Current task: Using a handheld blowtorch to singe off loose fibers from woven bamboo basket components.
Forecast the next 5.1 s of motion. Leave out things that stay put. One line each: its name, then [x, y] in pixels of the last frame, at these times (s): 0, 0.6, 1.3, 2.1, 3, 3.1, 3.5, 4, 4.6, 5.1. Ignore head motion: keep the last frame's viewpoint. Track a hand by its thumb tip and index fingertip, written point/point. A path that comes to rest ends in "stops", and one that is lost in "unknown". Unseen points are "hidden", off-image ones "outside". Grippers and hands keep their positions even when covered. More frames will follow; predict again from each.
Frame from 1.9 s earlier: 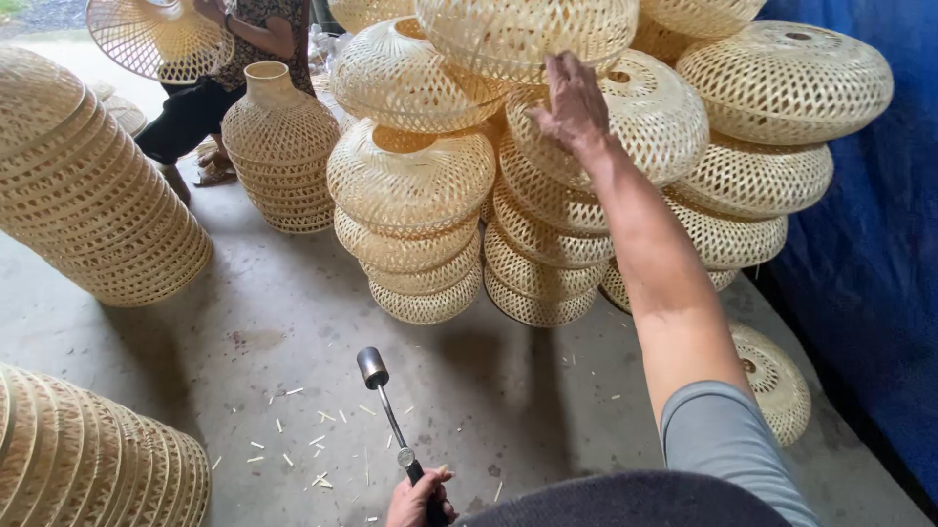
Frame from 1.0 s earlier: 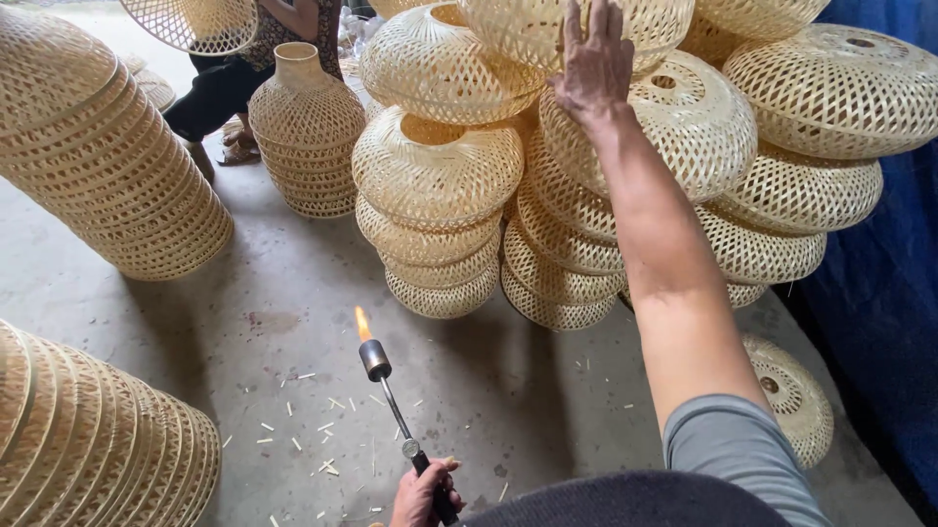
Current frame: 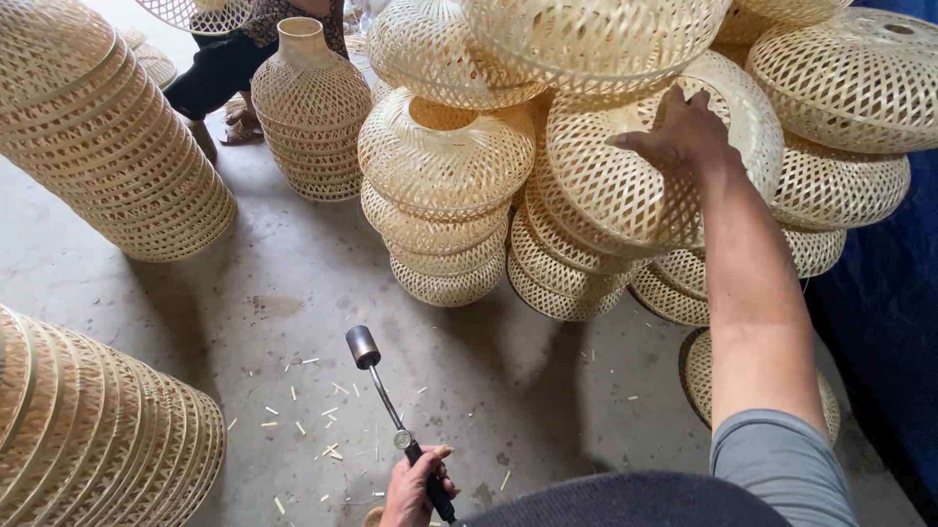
blowtorch with green hose: [399, 427] [364, 422] [361, 456] [623, 488] [672, 410] [671, 402] [657, 407] [656, 410] [679, 409] [691, 404]
round woven bamboo basket: [598, 23] [598, 23] [598, 23] [598, 23] [409, 296] [410, 292] [406, 301] [406, 313] [409, 426] [409, 426]
round woven bamboo basket: [663, 149] [622, 319] [578, 403] [578, 403] [578, 403] [578, 403] [578, 403] [578, 403] [578, 403] [573, 392]
left hand: [437, 450]/[444, 451] [410, 445]/[417, 441] [411, 481]/[421, 455] [506, 503]/[522, 505] [431, 357]/[400, 322] [436, 355]/[410, 317] [438, 386]/[420, 344] [441, 381]/[417, 357] [546, 466]/[536, 427] [570, 463]/[584, 432]
right hand: [611, 142]/[671, 94] [561, 378]/[590, 329] [518, 493]/[509, 484] outside [641, 461]/[639, 447] [638, 456]/[638, 441] [627, 471]/[630, 454] [625, 476]/[630, 458] [642, 466]/[648, 454] [653, 458]/[658, 446]

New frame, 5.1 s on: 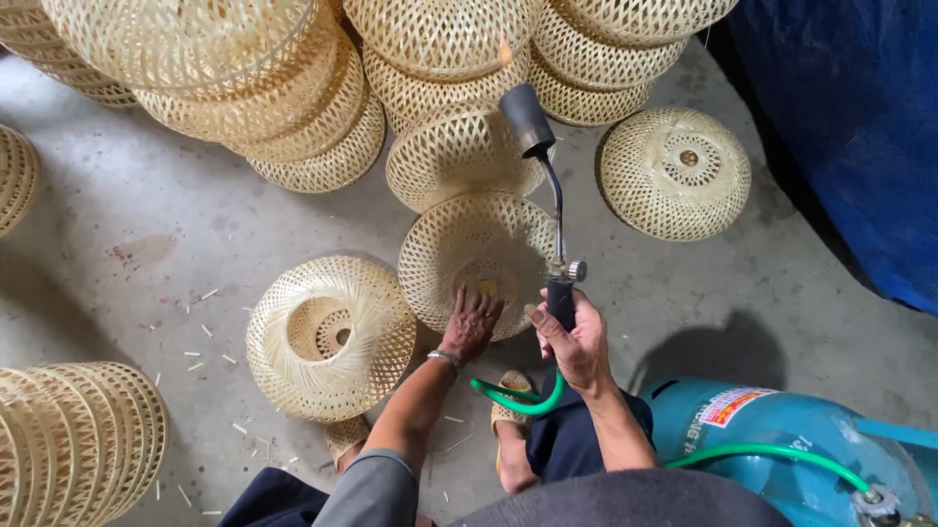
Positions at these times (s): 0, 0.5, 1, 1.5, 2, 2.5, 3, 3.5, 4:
blowtorch with green hose: [560, 252] [563, 246] [568, 244] [571, 248] [498, 266] [367, 361] [354, 324] [319, 318] [300, 269]
round woven bamboo basket: [478, 265] [491, 269] [498, 305] [321, 308] [292, 304] [249, 348] [231, 362] [212, 379] [203, 386]
left hand: [489, 327]/[495, 297] [473, 259]/[421, 207] [488, 324]/[445, 271] [354, 373]/[307, 335] [328, 405]/[328, 366] [231, 429]/[191, 411] [189, 414]/[161, 402] [155, 425]/[132, 416] [137, 432]/[115, 423]
right hand: [534, 311]/[541, 297] [541, 305]/[546, 290] [543, 307]/[547, 291] [547, 299]/[550, 289] [502, 307]/[508, 315] [391, 388]/[418, 379] [378, 351]/[407, 349] [343, 337]/[367, 335] [322, 281]/[350, 282]

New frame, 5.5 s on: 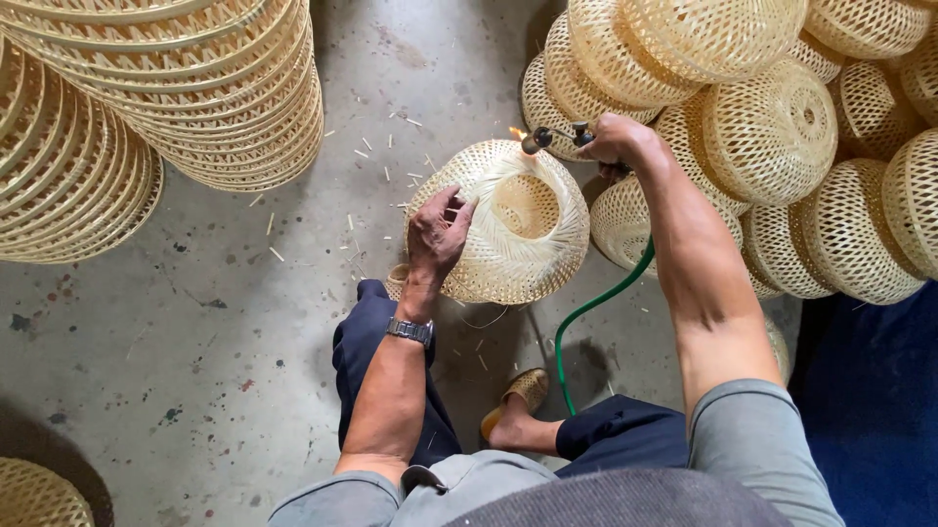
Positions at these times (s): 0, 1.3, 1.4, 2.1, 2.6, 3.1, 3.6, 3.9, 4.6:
blowtorch with green hose: [572, 139] [539, 136] [529, 140] [522, 271] [540, 311] [577, 320] [606, 341] [606, 354] [594, 355]
round woven bamboo basket: [498, 220] [503, 221] [501, 221] [516, 204] stops
left hand: [474, 203]/[459, 186] [458, 200]/[443, 183] [454, 199]/[440, 181] [426, 201]/[412, 187] [451, 234]/[435, 214] [462, 426]/[468, 398] [458, 350]/[444, 315] [456, 349]/[445, 318] [450, 350]/[440, 317]
right hand: [576, 154]/[598, 164] [540, 145]/[565, 158] [527, 153]/[550, 165] [544, 302]/[554, 292] [556, 351]/[568, 340] [588, 362]/[600, 352] [611, 383]/[624, 368] [613, 393]/[623, 383] [600, 395]/[609, 390]

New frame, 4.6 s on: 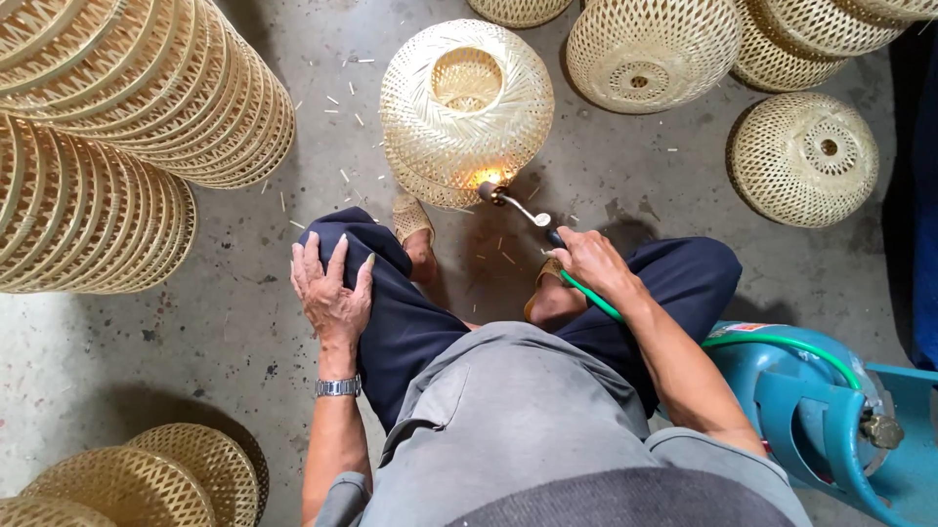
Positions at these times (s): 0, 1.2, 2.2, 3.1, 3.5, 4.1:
blowtorch with green hose: [532, 217] [577, 187] [597, 127] [657, 148] [636, 193] [687, 123]
round woven bamboo basket: [466, 108] [466, 108] [435, 118] [394, 70] [342, 66] [350, 84]
left hand: [370, 263]/[343, 239] [388, 230]/[369, 202] [443, 180]/[440, 141] [387, 163]/[387, 156] [328, 183]/[332, 178] [339, 207]/[342, 199]
right hand: [552, 253]/[564, 244] [588, 216]/[600, 228] [611, 153]/[616, 169] [686, 199]/[676, 198] [680, 240]/[660, 201] [719, 178]/[700, 164]

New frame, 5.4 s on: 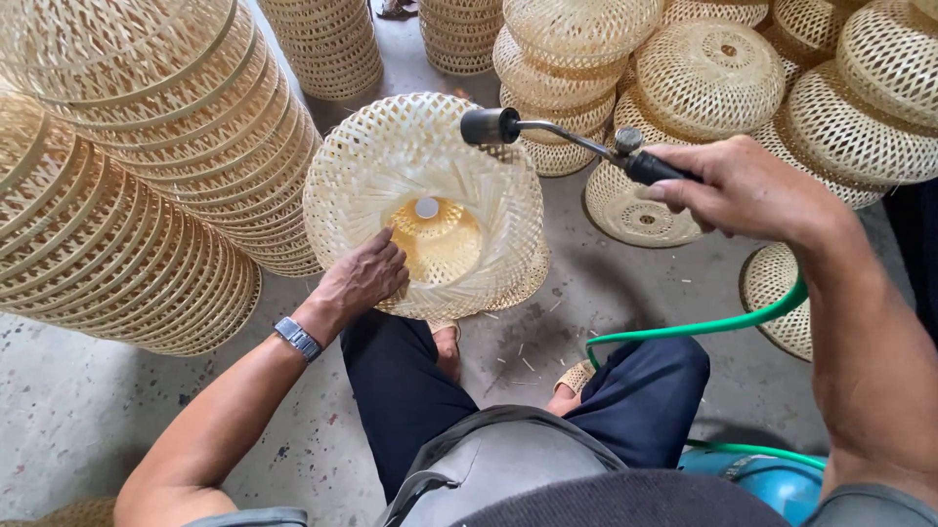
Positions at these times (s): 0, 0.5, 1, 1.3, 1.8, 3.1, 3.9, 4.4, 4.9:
blowtorch with green hose: [608, 152] [662, 121] [641, 207] [615, 247] [593, 259] [587, 269] [571, 276] [570, 293] [555, 295]
round woven bamboo basket: [424, 206] [413, 205] [368, 173] [389, 184] [406, 164] [389, 166] [375, 160] [366, 159] [373, 167]
left hand: [392, 274]/[388, 271] [407, 331]/[396, 256] [475, 221]/[451, 226] [419, 161]/[402, 197] [393, 151]/[401, 158] [355, 163]/[374, 172] [330, 173]/[342, 152] [314, 170]/[328, 148] [315, 184]/[334, 153]
right hand: [647, 194]/[632, 149] [714, 157]/[713, 164] [697, 248]/[678, 207] [648, 289]/[633, 258] [625, 302]/[609, 277] [600, 317]/[596, 286] [594, 324]/[585, 294] [601, 334]/[585, 306] [585, 339]/[577, 302]

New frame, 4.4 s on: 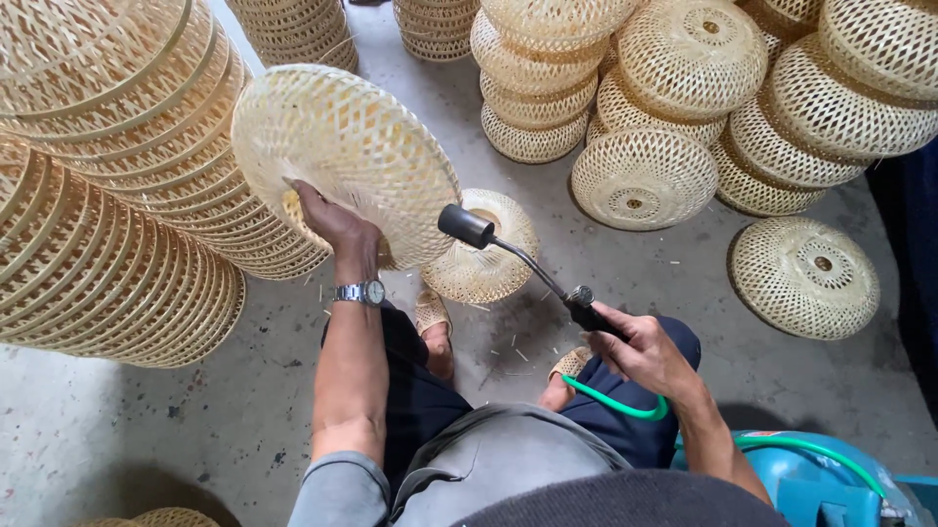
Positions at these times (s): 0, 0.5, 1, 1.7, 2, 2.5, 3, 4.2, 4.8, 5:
round woven bamboo basket: [346, 167] [354, 175] [340, 167] [328, 151] [329, 142] [346, 180] [327, 171] [375, 191] [371, 168] [370, 165]
left hand: [292, 182]/[305, 158] [294, 198]/[312, 163] [292, 188]/[304, 168] [273, 185]/[287, 154] [271, 185]/[280, 154] [284, 187]/[299, 165] [293, 187]/[311, 173] [318, 183]/[335, 156] [315, 171]/[332, 148] [328, 174]/[337, 149]
right hand: [597, 335]/[579, 307] [581, 341]/[570, 303] [592, 335]/[588, 305] [596, 342]/[585, 308] [599, 335]/[588, 302] [575, 335]/[564, 306] [574, 333]/[571, 300] [578, 337]/[579, 303] [600, 343]/[596, 310] [596, 345]/[591, 307]

